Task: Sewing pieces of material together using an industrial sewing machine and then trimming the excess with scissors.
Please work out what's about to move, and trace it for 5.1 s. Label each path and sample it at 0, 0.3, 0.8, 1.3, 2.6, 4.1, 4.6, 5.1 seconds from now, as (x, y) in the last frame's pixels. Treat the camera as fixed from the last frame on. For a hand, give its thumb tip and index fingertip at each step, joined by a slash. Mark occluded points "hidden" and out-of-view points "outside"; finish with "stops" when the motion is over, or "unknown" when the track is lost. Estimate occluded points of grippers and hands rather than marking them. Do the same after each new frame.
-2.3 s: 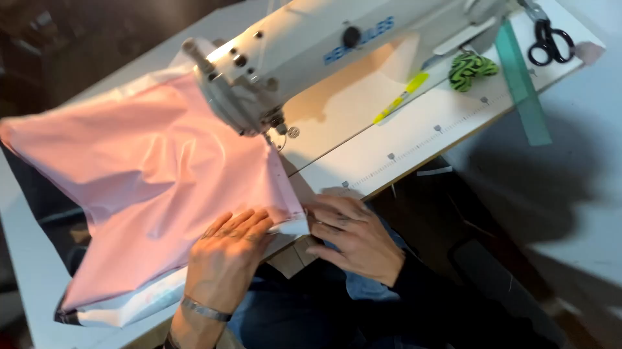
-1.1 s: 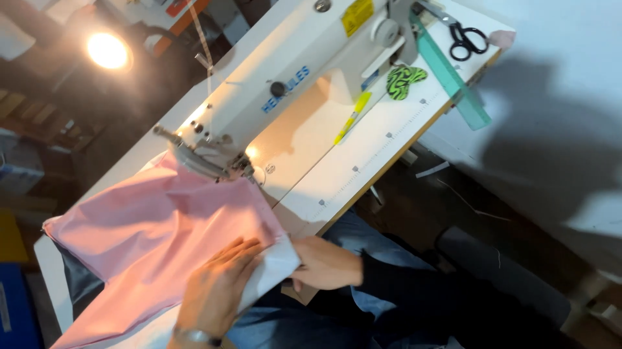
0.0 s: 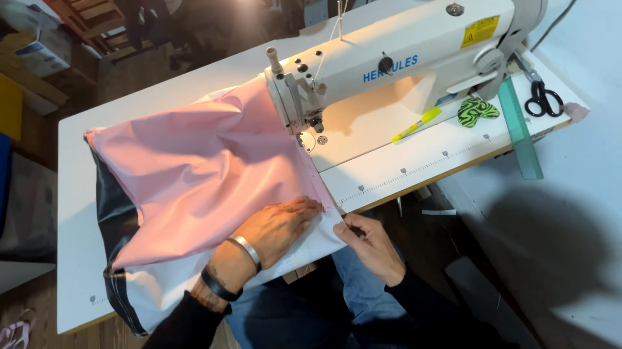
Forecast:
left hand: (306, 226)/(315, 213) (303, 225)/(317, 214) (300, 207)/(306, 205) (287, 150)/(295, 144) (285, 128)/(294, 118) (299, 194)/(304, 168) (301, 192)/(306, 166) (303, 195)/(311, 170)
right hand: (337, 229)/(337, 236) (329, 256)/(322, 233) (329, 251)/(326, 252) (335, 237)/(341, 248) (342, 232)/(341, 218) (312, 145)/(311, 143) (313, 150)/(312, 150) (321, 166)/(308, 157)

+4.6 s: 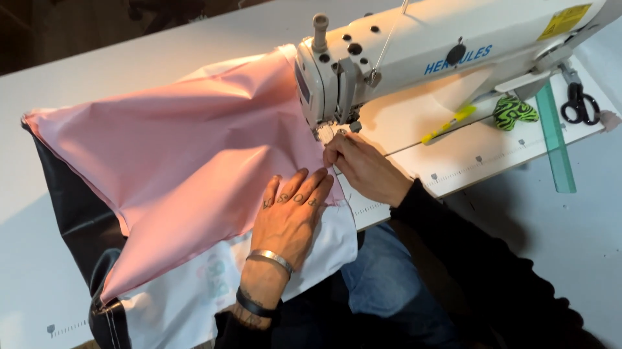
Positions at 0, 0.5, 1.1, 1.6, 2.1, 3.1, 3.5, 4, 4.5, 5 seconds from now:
pink, white and black fabric bag: (199, 199) (202, 196) (219, 175) (189, 199) (177, 195) (171, 207) (185, 191) (177, 180) (181, 181) (162, 210)
left hand: (321, 210)/(328, 179) (320, 211)/(330, 182) (305, 211)/(317, 181) (307, 209)/(316, 181) (277, 179)/(290, 164) (279, 156)/(280, 131) (292, 151)/(294, 127) (286, 142)/(293, 123) (291, 140)/(293, 124) (308, 268)/(323, 221)
right hand: (334, 158)/(333, 159) (340, 177)/(327, 166) (472, 141)/(472, 129) (487, 125)/(493, 112) (314, 229)/(311, 194) (314, 228)/(310, 199) (320, 220)/(320, 192) (315, 213)/(318, 188) (318, 216)/(321, 188) (357, 248)/(354, 234)

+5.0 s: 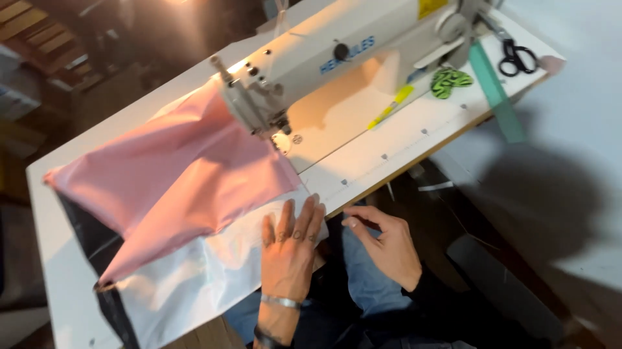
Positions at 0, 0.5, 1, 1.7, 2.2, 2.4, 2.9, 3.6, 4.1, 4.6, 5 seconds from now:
pink, white and black fabric bag: (180, 213) (150, 242) (172, 225) (169, 221) (177, 187) (191, 175) (193, 178) (181, 176) (178, 169) (181, 177) (190, 182)
left hand: (313, 246)/(314, 202) (243, 224)/(228, 194) (265, 216)/(257, 183) (261, 184)/(269, 168) (273, 162)/(275, 143) (281, 153)/(284, 137) (279, 153)/(286, 134) (278, 148)/(280, 131) (275, 145)/(281, 124) (278, 145)/(275, 124) (282, 140)/(276, 121)
right hand: (349, 221)/(347, 209) (287, 204)/(274, 183) (275, 201)/(270, 194) (296, 225)/(289, 218) (308, 213)/(298, 192) (307, 208)/(304, 190) (316, 197)/(310, 196) (322, 198)/(321, 182) (298, 208)/(303, 170) (312, 201)/(308, 185) (330, 212)/(327, 194)

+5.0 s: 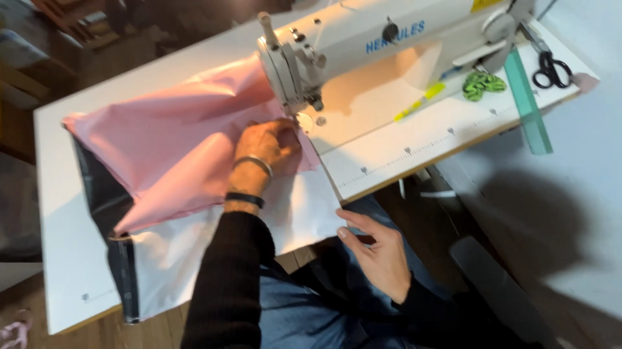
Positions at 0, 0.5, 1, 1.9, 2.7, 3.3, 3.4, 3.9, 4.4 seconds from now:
pink, white and black fabric bag: (194, 179) (187, 172) (190, 174) (191, 175) (195, 200) (199, 201) (199, 204) (196, 211) (185, 213)
left hand: (296, 147)/(292, 127) (299, 137)/(291, 108) (299, 145)/(289, 112) (297, 145)/(288, 113) (287, 152)/(279, 141) (285, 147)/(279, 147) (287, 150)/(281, 148) (297, 213)/(295, 180) (335, 215)/(304, 196)
right hand: (340, 230)/(339, 211) (335, 227)/(336, 215) (357, 177)/(355, 166) (316, 191)/(311, 173) (323, 203)/(319, 188) (323, 201)/(318, 187) (328, 201)/(321, 187) (369, 222)/(362, 207) (375, 210)/(374, 195)

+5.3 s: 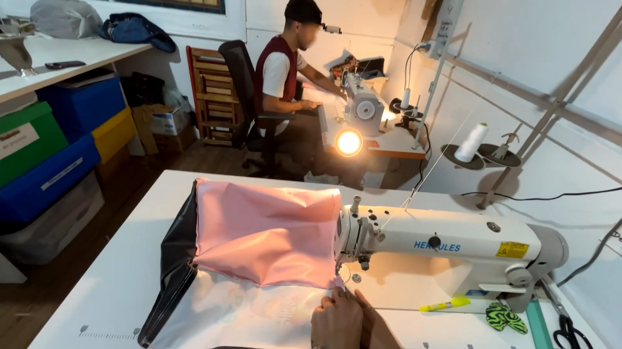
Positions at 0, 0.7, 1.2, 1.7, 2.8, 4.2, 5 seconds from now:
pink, white and black fabric bag: (253, 267) (270, 271) (284, 248) (286, 242) (281, 249) (294, 244) (284, 249)
sewing machine reverse lever: (502, 288) (502, 288) (502, 288) (502, 288) (502, 288) (526, 280) (533, 296)
left hand: (350, 307)/(342, 297) (330, 324)/(336, 314) (338, 289)/(360, 281) (346, 282)/(358, 274) (343, 282)/(357, 274) (347, 277)/(359, 274) (349, 277)/(361, 273)
right hand: outside/(313, 341) (362, 337)/(355, 325) (375, 316)/(367, 299) (378, 325)/(366, 294) (380, 327)/(366, 300) (511, 298)/(511, 281) (533, 314)/(520, 309)

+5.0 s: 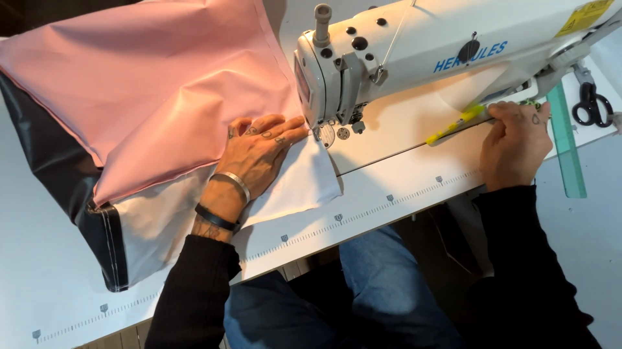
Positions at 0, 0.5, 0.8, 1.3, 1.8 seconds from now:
pink, white and black fabric bag: (170, 136) (179, 118) (185, 117) (173, 122) (174, 108)
sewing machine reverse lever: (513, 99) (511, 91) (521, 72) (522, 70) (516, 53)
left hand: (287, 143)/(303, 132) (294, 147)/(312, 133) (298, 140)/(313, 126) (290, 142)/(306, 128) (285, 134)/(302, 112)
right hand: (507, 121)/(495, 120) (502, 116)/(488, 112) (499, 109)/(495, 90) (494, 103)/(500, 77) (478, 97)/(495, 67)

